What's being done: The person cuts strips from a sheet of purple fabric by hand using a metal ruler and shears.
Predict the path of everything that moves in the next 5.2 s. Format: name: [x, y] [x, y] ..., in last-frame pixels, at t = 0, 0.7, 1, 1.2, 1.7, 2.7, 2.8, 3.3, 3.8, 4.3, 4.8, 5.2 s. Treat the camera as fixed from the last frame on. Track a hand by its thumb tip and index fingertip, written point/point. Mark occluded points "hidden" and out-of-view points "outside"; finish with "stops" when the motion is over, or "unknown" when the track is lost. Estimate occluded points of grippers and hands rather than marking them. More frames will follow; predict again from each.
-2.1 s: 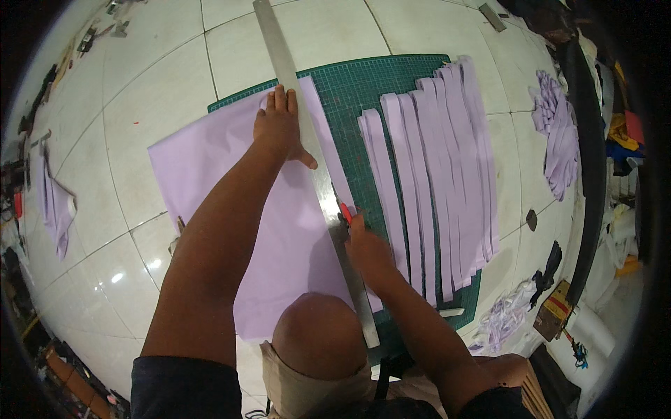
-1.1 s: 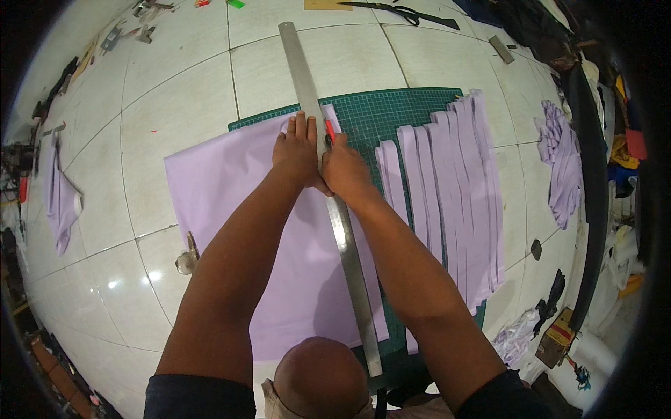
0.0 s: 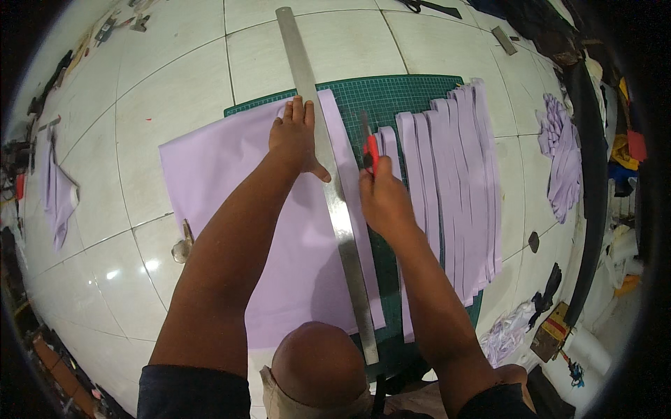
red utility knife: [371, 151] [328, 111] [340, 165] [353, 221] [356, 149] [354, 231] [360, 252] [414, 283] [405, 272] [394, 243] [410, 326] [395, 354]
purple fabric strip: [354, 204] [354, 204] [354, 204] [354, 204] [354, 204] [354, 204] [354, 204] [354, 204] [389, 241] [455, 242] [396, 245] [388, 251]
left hand: [320, 182]/[304, 103] [321, 175]/[309, 103] [323, 181]/[309, 101] [321, 182]/[306, 101] [326, 181]/[312, 101] [322, 182]/[306, 101] [322, 181]/[307, 101] [331, 143]/[305, 95] [341, 97]/[336, 88] [444, 66]/[441, 45] [371, 119]/[365, 110] [350, 118]/[335, 102]
right hand: [361, 180]/[371, 175] [326, 134]/[337, 127] [345, 187]/[352, 175] [358, 244]/[364, 232] [354, 175]/[366, 170] [358, 254]/[365, 244] [363, 275]/[370, 268] [401, 296]/[408, 292] [385, 283]/[399, 273] [362, 259]/[391, 234] [388, 336]/[409, 327] [382, 363]/[397, 355]

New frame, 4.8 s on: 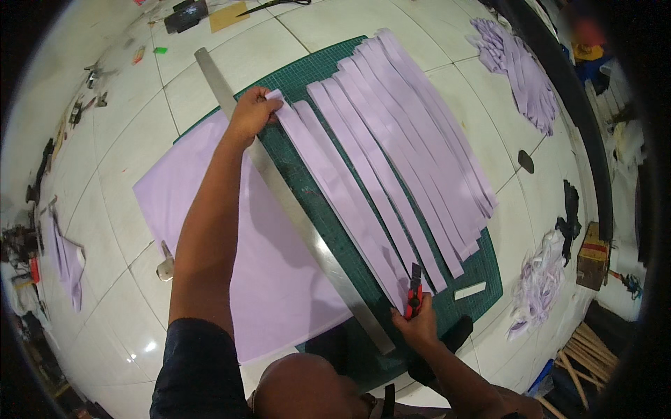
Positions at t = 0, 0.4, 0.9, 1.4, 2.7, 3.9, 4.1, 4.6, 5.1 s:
red utility knife: [414, 296] [411, 334] [370, 322] [375, 332] [545, 223] [533, 188] [527, 183] [527, 176] [500, 255]
long metal ruler: [286, 204] [286, 204] [292, 208] [281, 211] [294, 236] stops
purple fabric strip: [342, 202] [345, 216] stops
left hand: [281, 102]/[275, 98] [266, 110]/[252, 104] [262, 201]/[248, 184] [246, 201]/[237, 182] [241, 226]/[240, 200] [261, 302]/[255, 282] [231, 319]/[221, 303] [247, 311]/[239, 292] [218, 346]/[207, 330]
right hand: [392, 314]/[414, 299] [398, 348]/[415, 335] [366, 335]/[383, 325] [361, 348]/[376, 329] [544, 235]/[546, 235] [527, 184]/[525, 184] [521, 186]/[526, 181] [520, 181]/[524, 174] [482, 262]/[492, 250]

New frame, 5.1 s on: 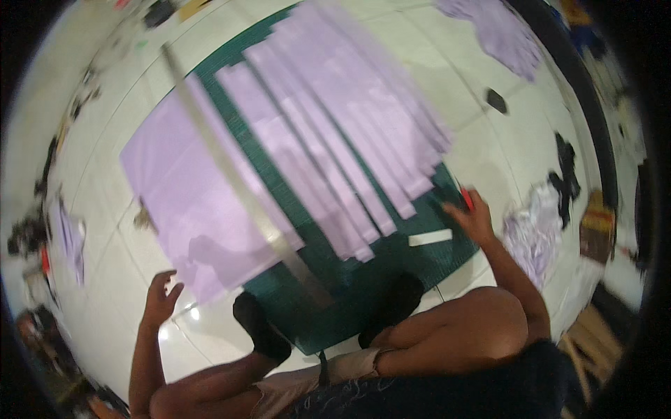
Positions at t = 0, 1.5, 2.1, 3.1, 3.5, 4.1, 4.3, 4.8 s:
red utility knife: [467, 199] [430, 322] [353, 222] [351, 220] [354, 224] [287, 70] [235, 45] [233, 49]
small white measuring strip: [430, 238] [385, 291] [314, 235] [315, 235] [317, 235] [245, 94] [204, 69] [209, 74]
left hand: [178, 287]/[170, 273] [209, 183]/[202, 144] [207, 184]/[197, 144] [249, 210]/[232, 161] [253, 213]/[233, 163] [203, 130]/[184, 95] stops
right hand: [443, 205]/[457, 194] [398, 306]/[420, 303] [331, 230]/[345, 223] [329, 228]/[344, 218] [333, 230]/[348, 221] [265, 85]/[277, 80] [219, 60]/[229, 56] [220, 63]/[230, 58]

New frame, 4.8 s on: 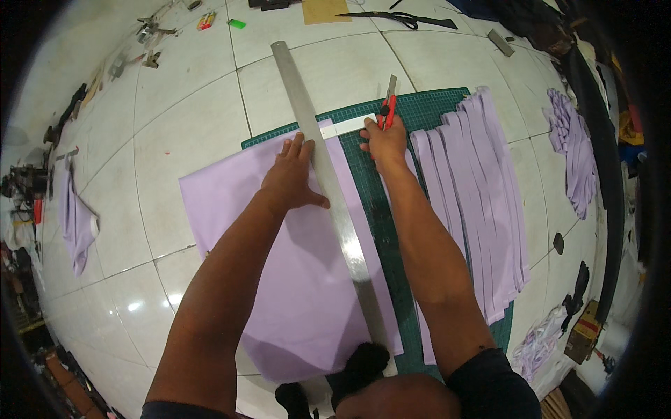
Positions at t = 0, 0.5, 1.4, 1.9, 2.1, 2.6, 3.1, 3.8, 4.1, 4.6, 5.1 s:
red utility knife: [387, 110] [385, 109] [335, 150] [326, 145] [325, 144] [350, 214] [396, 355] [399, 302] [338, 156] [325, 142] [350, 200]
small white measuring strip: [347, 126] [347, 125] [371, 113] stops
left hand: [324, 207]/[309, 141] [322, 206]/[309, 142] [309, 166]/[306, 122] [312, 167]/[315, 109] [308, 167]/[322, 115] [308, 163]/[326, 118] [302, 154]/[318, 113] [309, 160]/[319, 102] [311, 163]/[314, 100] [310, 162]/[322, 109] [307, 160]/[329, 118]
right hand: [366, 119]/[376, 117] [365, 120]/[374, 117] [338, 176]/[345, 166] [323, 168]/[336, 163] [323, 165]/[335, 159] [357, 241]/[364, 227] [394, 370]/[399, 363] [396, 323]/[407, 316] [339, 185]/[351, 181] [322, 164]/[336, 158] [354, 226]/[363, 214]

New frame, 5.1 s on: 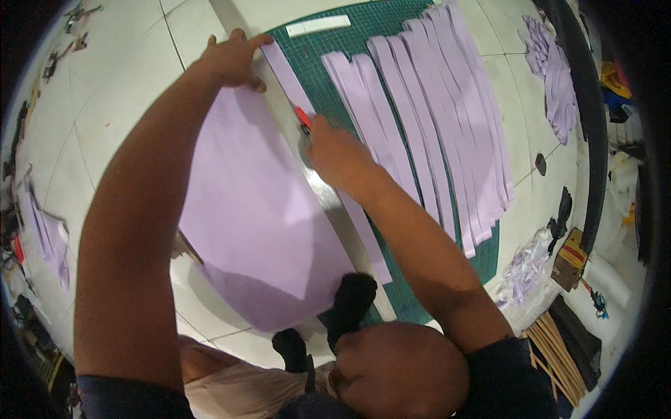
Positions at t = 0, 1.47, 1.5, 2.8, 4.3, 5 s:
red utility knife: [303, 119] [263, 65] [263, 65] [398, 314] [358, 219] [405, 283]
purple fabric strip: [353, 209] [353, 209] [353, 209] [353, 209] [257, 121] [357, 185]
left hand: [250, 88]/[268, 39] [253, 90]/[243, 26] [254, 91]/[244, 26] [241, 77]/[254, 29] unknown
right hand: [312, 147]/[320, 132] [268, 89]/[281, 81] [268, 89]/[281, 80] [405, 323]/[406, 314] [339, 235]/[357, 219] [386, 292]/[404, 287]

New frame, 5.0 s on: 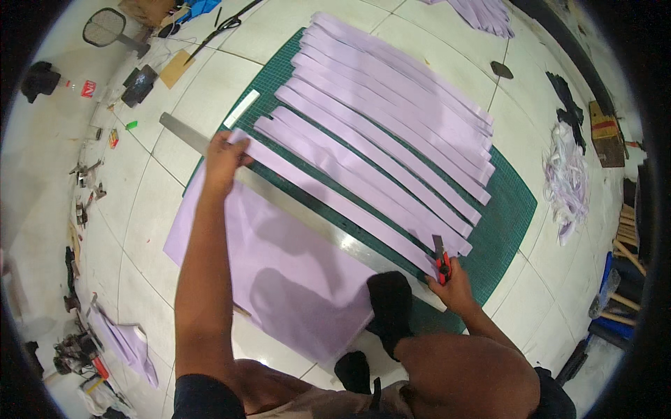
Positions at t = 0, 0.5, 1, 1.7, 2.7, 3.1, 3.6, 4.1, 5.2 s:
red utility knife: [442, 264] [459, 275] [454, 278] [444, 287] [435, 291] [432, 293] [428, 296] [436, 293] [440, 296]
long metal ruler: [301, 212] [301, 212] [301, 212] [294, 209] [287, 233] [284, 241] [291, 221] [289, 218] [285, 221]
purple fabric strip: [333, 200] [345, 208] stops
left hand: [246, 140]/[238, 135] [110, 366]/[47, 305] unknown
right hand: [428, 282]/[444, 268] [446, 283]/[458, 281] [443, 285]/[455, 284] [432, 297]/[446, 282] [422, 307]/[438, 291] [419, 307]/[435, 292] [420, 307]/[434, 292] [422, 307]/[436, 293] [432, 301]/[441, 288]

